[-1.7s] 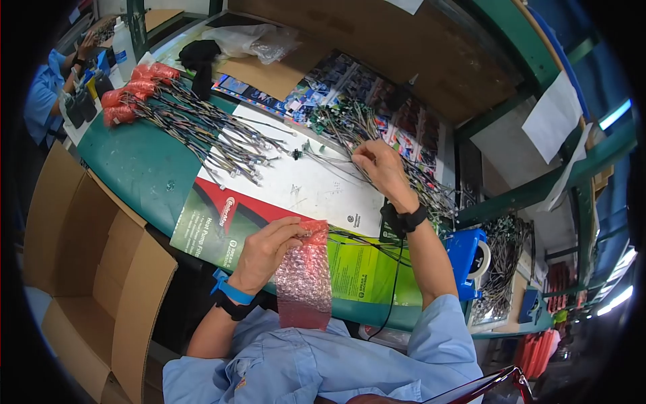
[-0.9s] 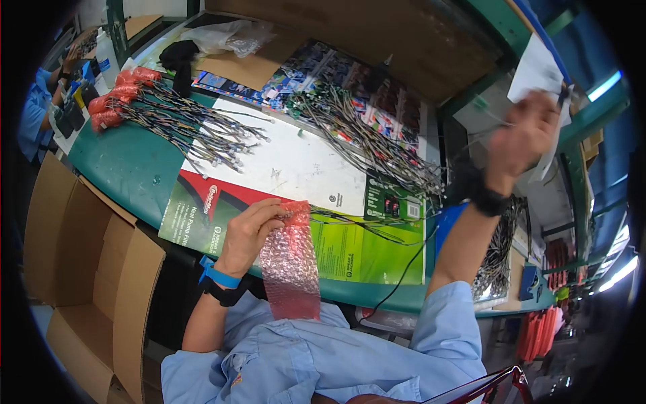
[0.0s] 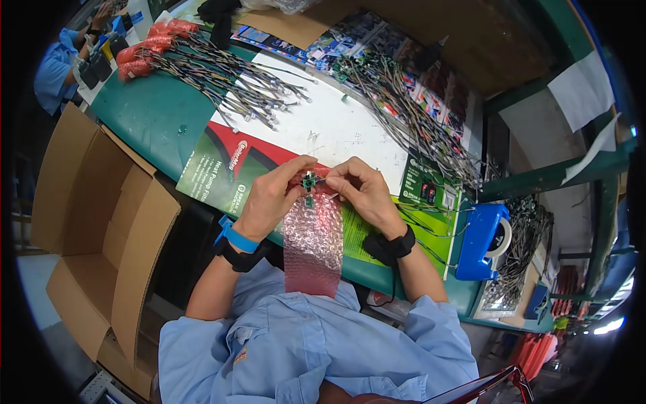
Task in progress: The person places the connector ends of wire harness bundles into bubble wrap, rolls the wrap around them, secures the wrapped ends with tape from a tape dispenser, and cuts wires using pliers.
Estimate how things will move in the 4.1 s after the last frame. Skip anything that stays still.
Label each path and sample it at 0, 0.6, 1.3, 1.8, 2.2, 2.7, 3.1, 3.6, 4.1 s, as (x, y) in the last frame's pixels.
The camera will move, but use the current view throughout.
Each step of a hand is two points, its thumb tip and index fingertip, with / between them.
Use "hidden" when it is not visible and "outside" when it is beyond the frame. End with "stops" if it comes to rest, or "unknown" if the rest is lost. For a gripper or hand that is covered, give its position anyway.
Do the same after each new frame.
left hand: (299, 189)/(310, 160) (302, 189)/(313, 162) (307, 175)/(305, 167) (305, 173)/(301, 169) (304, 189)/(303, 170) (305, 190)/(309, 166) (303, 187)/(309, 165) stops
right hand: (328, 180)/(329, 179) (323, 182)/(318, 186) (321, 184)/(323, 179) (320, 186)/(326, 181) (319, 189)/(325, 184) (322, 200)/(320, 189) (320, 196)/(321, 190) (324, 186)/(328, 184) (326, 194)/(326, 186)

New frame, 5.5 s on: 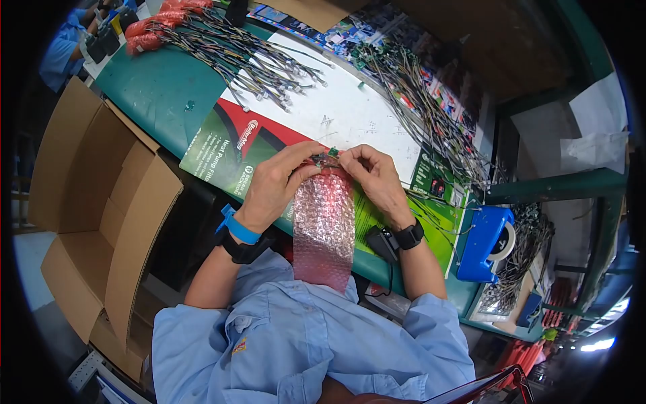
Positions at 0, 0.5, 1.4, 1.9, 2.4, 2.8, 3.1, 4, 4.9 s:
pink bubble wrap with rolled-in wire harnesses: hidden (323, 220) (325, 220) (323, 222) (333, 225) (324, 237) (321, 225) (328, 222) (324, 196)
right hand: (342, 159)/(339, 160) (343, 159)/(338, 160) (342, 152)/(337, 161) (346, 152)/(341, 167) (337, 167)/(333, 173) (330, 162)/(327, 171) (341, 152)/(342, 151) (501, 68)/(499, 72) (214, 7)/(211, 3)

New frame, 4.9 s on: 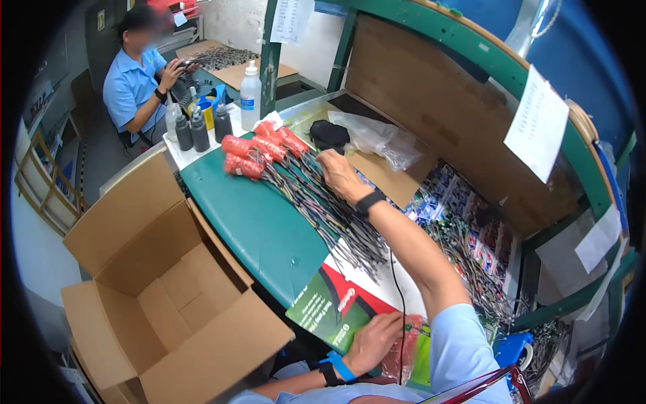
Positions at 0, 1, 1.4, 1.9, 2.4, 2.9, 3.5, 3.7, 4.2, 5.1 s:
pink bubble wrap with rolled-in wire harnesses: (403, 348) (407, 361) (401, 368) (403, 367) (402, 367) (401, 368) (401, 367) (402, 367) (401, 365) (392, 367)
green-handled cutting pliers: hidden (451, 273) (448, 338) (444, 332) (452, 329) (420, 326) (418, 325) (430, 322) (450, 263) (289, 249)
right hand: (319, 164)/(316, 158) (494, 276)/(482, 282) (474, 339)/(470, 340) (438, 347)/(463, 328) (448, 341)/(459, 327) (426, 340)/(436, 322) (424, 336)/(434, 324) (432, 331)/(441, 319) (456, 287)/(465, 265) (285, 283)/(300, 244)

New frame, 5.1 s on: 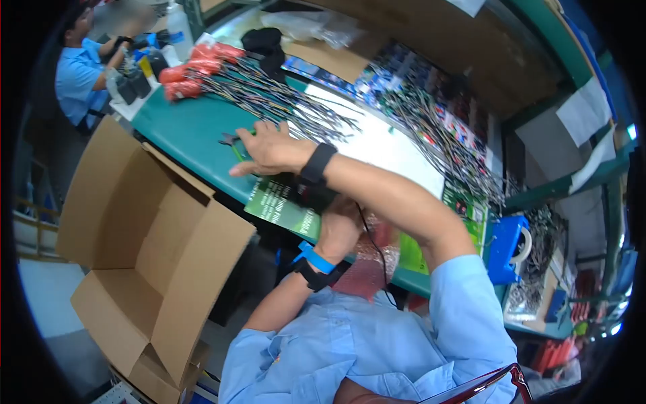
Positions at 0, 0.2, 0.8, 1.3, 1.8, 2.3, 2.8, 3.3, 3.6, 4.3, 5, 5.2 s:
pink bubble wrap with rolled-in wire harnesses: (373, 252) (375, 249) (381, 250) (381, 254) (369, 259) (373, 257) (375, 262) (378, 262) (378, 256) (379, 241) (379, 250) (382, 253)
wire harness with green circuit board: (379, 201) (379, 201) (381, 197) (376, 201) (362, 198) hidden hidden hidden hidden hidden hidden hidden
wire harness with green circuit board: hidden hidden hidden hidden hidden hidden hidden hidden hidden (391, 98) (474, 150) (596, 194)
left hand: (364, 211)/(366, 203) (369, 207)/(371, 194) (373, 206)/(376, 190) (372, 209)/(374, 192) (365, 205)/(367, 189) (368, 218)/(371, 194) (372, 226)/(377, 208) (371, 240)/(382, 223) (368, 220)/(380, 206) stops
right hand: (236, 178)/(245, 137) (321, 177)/(323, 162) (390, 202)/(392, 194) (386, 221)/(389, 216) (367, 206)/(377, 196) (374, 211)/(383, 199) (382, 226)/(386, 218) (381, 270)/(383, 239) (385, 247)/(385, 221) (400, 100)/(400, 98) (496, 145)/(491, 150) (614, 170)/(611, 163)

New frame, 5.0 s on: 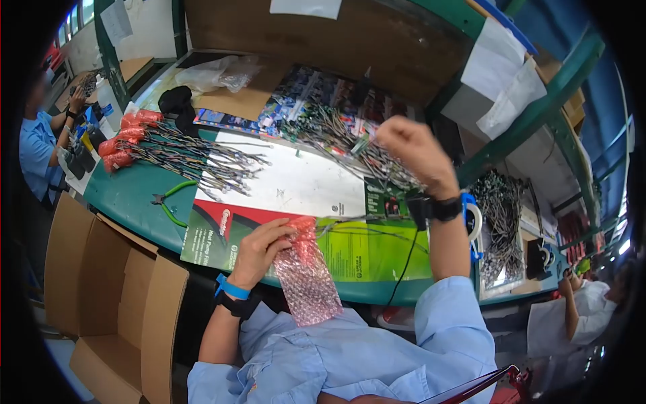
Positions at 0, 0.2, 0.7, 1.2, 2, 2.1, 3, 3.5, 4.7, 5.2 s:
wire harness with green circuit board: (359, 147) (523, 136) (291, 234) (292, 236) (291, 224) (292, 221) (289, 238) (289, 234) stops
left hand: (285, 243)/(291, 229) (287, 243)/(292, 229) (287, 244)/(285, 215) (285, 244)/(289, 218) (289, 243)/(283, 225) (289, 244)/(284, 227) (287, 243)/(284, 224) stops
right hand: (380, 134)/(379, 140) (535, 100)/(530, 94) (311, 228)/(311, 225) (307, 237)/(306, 230) (301, 230)/(301, 227) (302, 228)/(301, 224) (298, 236)/(297, 233) (301, 249)/(298, 243) (304, 242)/(305, 236) (303, 233)/(305, 228)

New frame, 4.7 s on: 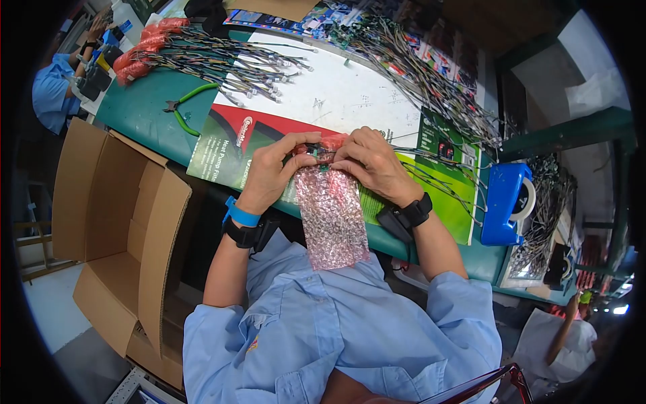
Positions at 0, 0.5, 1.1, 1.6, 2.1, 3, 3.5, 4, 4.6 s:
pink bubble wrap with rolled-in wire harnesses: (331, 205) (331, 205) (332, 204) (332, 204) (333, 205) (325, 208) (326, 216) (321, 214) (320, 184)
right hand: (337, 168)/(340, 161) (338, 156)/(341, 151) (338, 157)/(342, 153) (335, 164)/(341, 158) (331, 166)/(339, 161) (322, 168)/(330, 147) (333, 188)/(333, 169) (338, 254)/(329, 219) (324, 180)/(338, 172)

